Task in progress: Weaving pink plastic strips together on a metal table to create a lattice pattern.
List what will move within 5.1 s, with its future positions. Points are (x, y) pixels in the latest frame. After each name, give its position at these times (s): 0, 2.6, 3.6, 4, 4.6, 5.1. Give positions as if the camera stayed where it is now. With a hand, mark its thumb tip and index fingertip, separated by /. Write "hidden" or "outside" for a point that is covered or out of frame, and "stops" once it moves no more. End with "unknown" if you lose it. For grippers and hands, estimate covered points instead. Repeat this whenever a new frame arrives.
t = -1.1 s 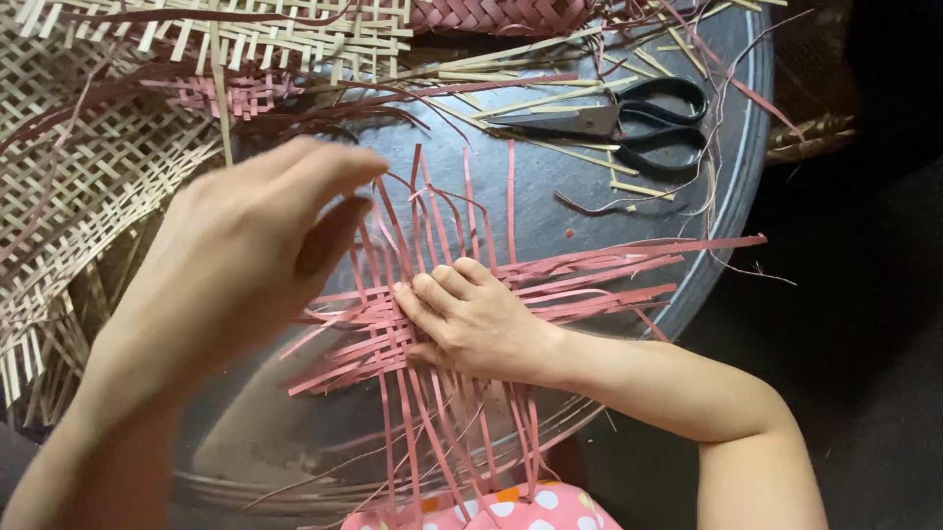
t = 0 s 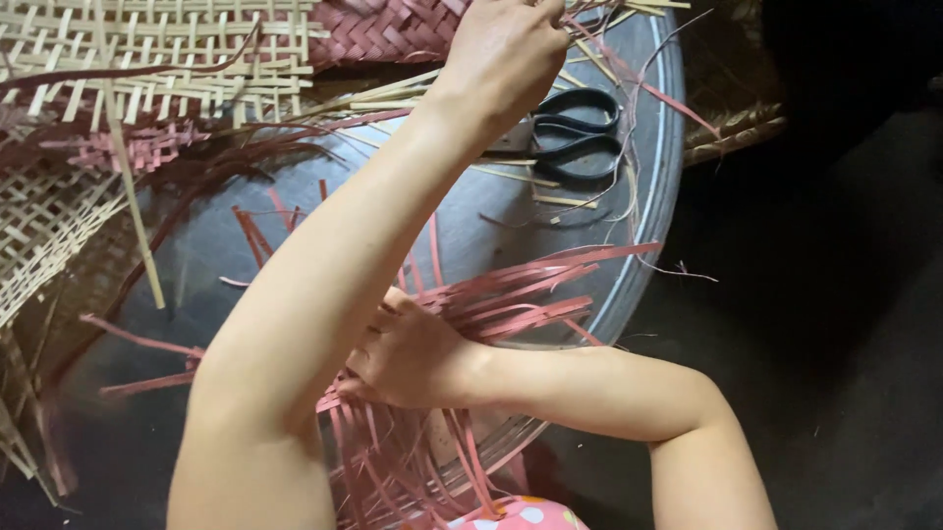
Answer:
pink woven strip lattice: (405, 346) (370, 345) (368, 352) (364, 352) (366, 350) (372, 346)
long pink plastic strip: hidden hidden (320, 270) (321, 298) (353, 431) (369, 371)
left hand: (535, 54)/(542, 62) (59, 142)/(48, 27) (227, 416)/(189, 408) (213, 438)/(151, 380) (327, 433)/(310, 406) (328, 413)/(305, 378)
right hand: (332, 388)/(336, 347) (336, 382)/(322, 319) (331, 388)/(320, 325) (328, 387)/(323, 333) (345, 372)/(299, 321) (347, 368)/(289, 319)

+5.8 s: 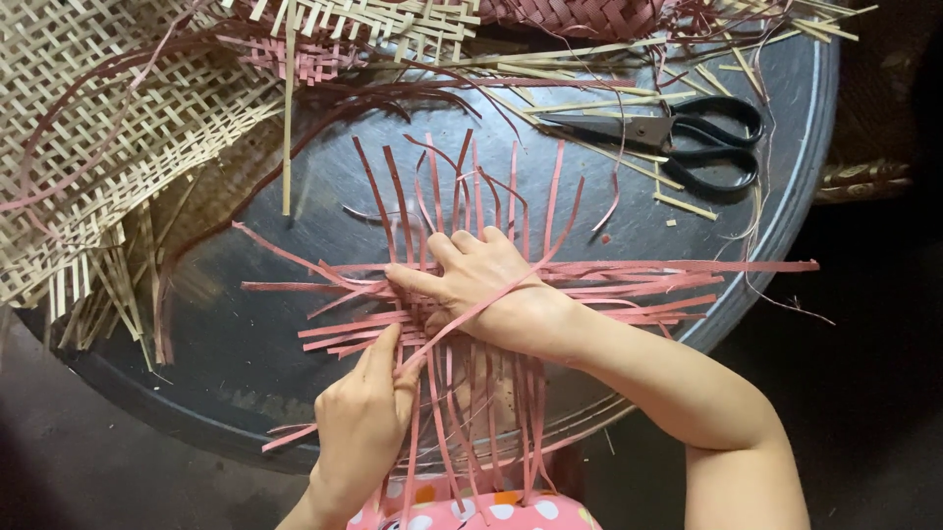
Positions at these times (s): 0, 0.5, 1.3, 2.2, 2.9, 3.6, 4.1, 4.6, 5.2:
long pink plastic strip: (457, 324) (457, 324) (454, 330) (462, 330) (463, 332) (471, 335) (471, 338) (471, 340) (476, 347)
left hand: (413, 362)/(394, 323) (416, 364)/(396, 324) (424, 371)/(400, 325) (414, 359)/(395, 305) (421, 359)/(401, 302) stops
right hand: (426, 301)/(390, 267) (422, 323)/(402, 268) (435, 293)/(406, 268) (420, 317)/(409, 271) (420, 317)/(410, 269) (431, 322)/(409, 268) (430, 321)/(413, 269) (432, 308)/(412, 268) (430, 311)/(413, 283)

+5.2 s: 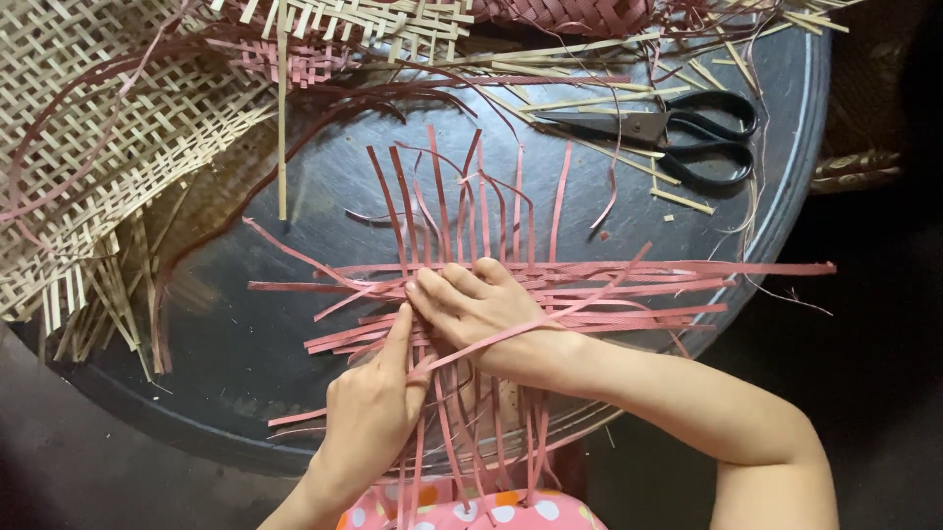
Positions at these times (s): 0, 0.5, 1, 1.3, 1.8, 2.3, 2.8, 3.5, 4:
long pink plastic strip: (476, 346) (476, 344) (353, 371) (169, 274) (232, 200) (280, 153) (431, 211) (429, 122) (399, 110)
left hand: (424, 364)/(403, 305) (427, 362)/(405, 303) (295, 391)/(277, 346) (164, 295)/(167, 267) (266, 266)/(273, 244) (260, 182)/(308, 190) (393, 232)/(411, 229) (380, 204)/(399, 200) (377, 184)/(397, 188)
right hand: (430, 312)/(412, 284) (437, 314)/(406, 291) (424, 343)/(410, 294) (422, 353)/(411, 294) (423, 343)/(411, 293) stops

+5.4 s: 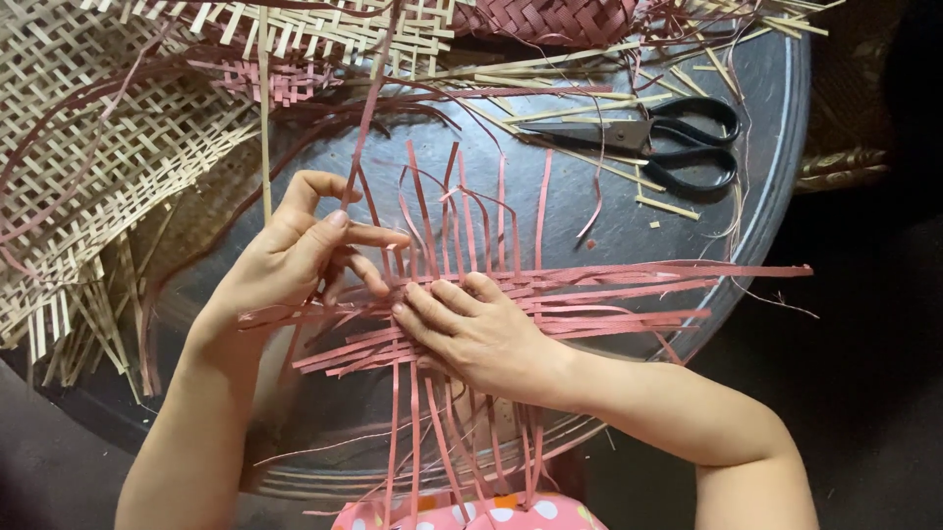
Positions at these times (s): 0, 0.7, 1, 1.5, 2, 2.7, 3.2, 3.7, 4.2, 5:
long pink plastic strip: (364, 130) (422, 169) (430, 133) (432, 126) (429, 125) (404, 134) (393, 139) (392, 137) (447, 211) (466, 206)
left hand: (346, 211)/(353, 203) (378, 225)/(401, 215) (387, 202)/(406, 188) (416, 205)/(402, 211) (402, 192)/(389, 193) (393, 233)/(404, 227) (348, 225)/(396, 240) (351, 207)/(410, 199) (386, 233)/(414, 232) (395, 241)/(413, 225)

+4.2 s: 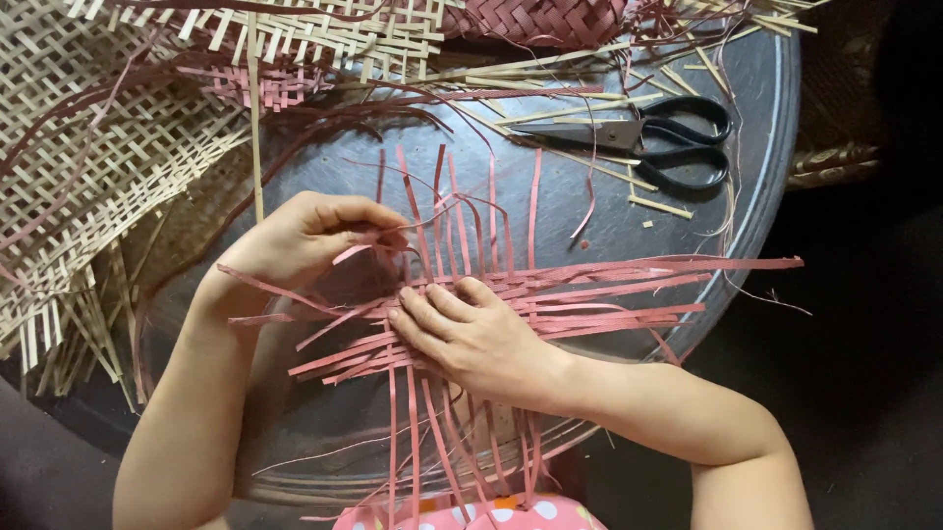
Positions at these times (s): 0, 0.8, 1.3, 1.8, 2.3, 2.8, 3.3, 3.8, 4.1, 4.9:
long pink plastic strip: (438, 213) (456, 208) (457, 198) (448, 190) (445, 178) (448, 216) (451, 220) (449, 217) (442, 194) (452, 203)
left hand: (376, 237)/(405, 235) (385, 244)/(404, 228) (390, 246)/(393, 239) (379, 257)/(385, 244) (376, 241)/(380, 222) (384, 246)/(384, 239) (391, 250)/(390, 254) (387, 246)/(390, 249) (384, 248)/(395, 245) (386, 256)/(388, 251)
right hand: (406, 354)/(387, 312) (405, 354)/(386, 314) (407, 351)/(386, 312) (405, 354)/(384, 314) (404, 354)/(386, 315) (406, 355)/(385, 314) (406, 355)/(385, 314) (413, 336)/(401, 309) (439, 276)/(427, 266) (418, 264)/(412, 260)

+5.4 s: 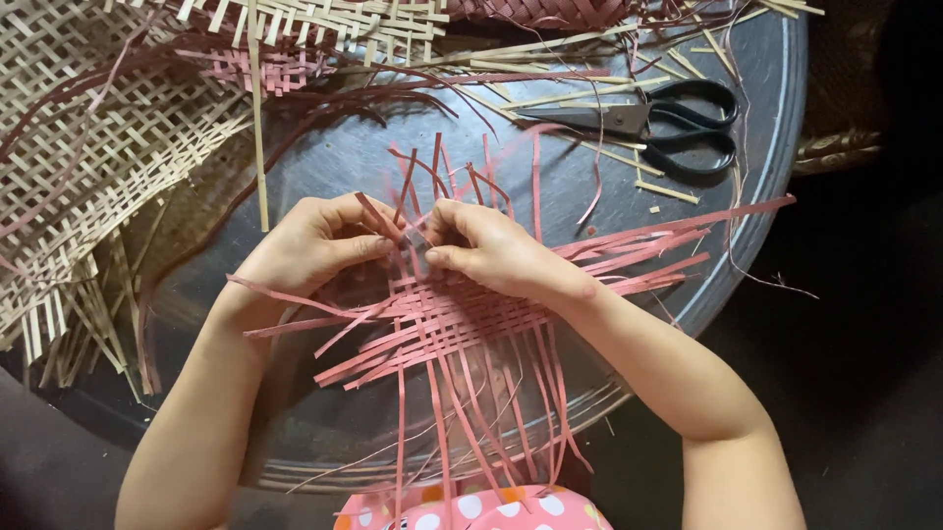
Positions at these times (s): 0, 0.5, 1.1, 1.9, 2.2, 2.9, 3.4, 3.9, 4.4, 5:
pink woven strip lattice: (463, 306) (463, 308) (465, 314) (449, 320) (450, 322) (454, 320) (455, 319) stops
long pink plastic strip: (461, 185) (468, 188) (469, 194) (452, 201) (452, 206) (456, 205) (459, 203) (461, 204) stops
left hand: (393, 246)/(398, 243) (397, 259)/(417, 226) (417, 238)/(418, 230) (403, 239)/(406, 234) (405, 241)/(408, 239) (404, 238)/(407, 236) (405, 236)/(407, 234) (406, 236)/(409, 234) stops
right hand: (426, 265)/(430, 256) (425, 253)/(417, 248) (413, 255)/(411, 246) (399, 373)/(367, 366) (402, 369)/(375, 359) (412, 369)/(385, 354) (424, 364)/(388, 359) (418, 368)/(388, 356) (411, 368)/(391, 353) (407, 371)/(394, 355)

